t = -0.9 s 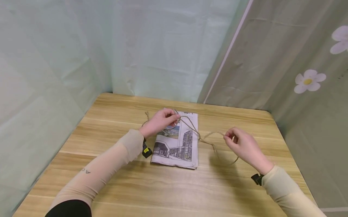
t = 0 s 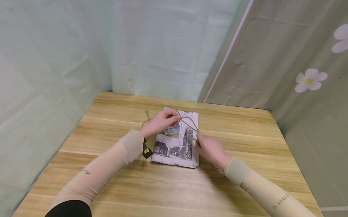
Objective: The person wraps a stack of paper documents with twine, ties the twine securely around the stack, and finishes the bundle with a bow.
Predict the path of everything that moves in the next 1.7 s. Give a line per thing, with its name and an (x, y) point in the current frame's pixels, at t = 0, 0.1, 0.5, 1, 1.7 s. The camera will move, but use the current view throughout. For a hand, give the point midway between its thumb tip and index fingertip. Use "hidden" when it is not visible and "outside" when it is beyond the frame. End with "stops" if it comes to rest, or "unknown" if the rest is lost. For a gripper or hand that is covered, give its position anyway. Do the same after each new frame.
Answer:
right hand: (191, 144) (190, 144) (198, 132) (193, 125) (195, 121)

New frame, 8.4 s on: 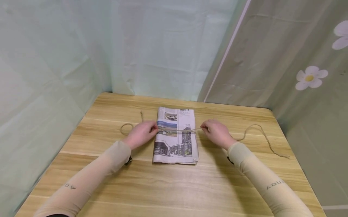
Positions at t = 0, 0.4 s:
left hand: (152, 131) (160, 142)
right hand: (196, 128) (193, 119)

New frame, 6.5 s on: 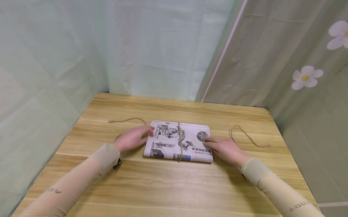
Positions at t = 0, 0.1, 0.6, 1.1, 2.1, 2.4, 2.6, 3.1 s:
left hand: (144, 137) (144, 138) (125, 131) (104, 129) (103, 132) (102, 132) (105, 125) (126, 101)
right hand: (201, 145) (202, 146) (212, 142) (232, 139) (214, 139) (212, 139) (211, 139) (201, 131)

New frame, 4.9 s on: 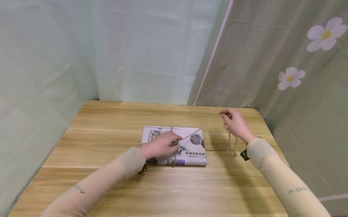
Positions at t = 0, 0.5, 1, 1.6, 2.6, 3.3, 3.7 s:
folded newspaper stack: (173, 146) (171, 146) (164, 144) stops
left hand: (175, 143) (173, 149) (165, 147) (165, 147) (166, 146) (167, 140) (171, 126)
right hand: (215, 114) (212, 132) (220, 137) (226, 140) (239, 136) (246, 117) (222, 109)

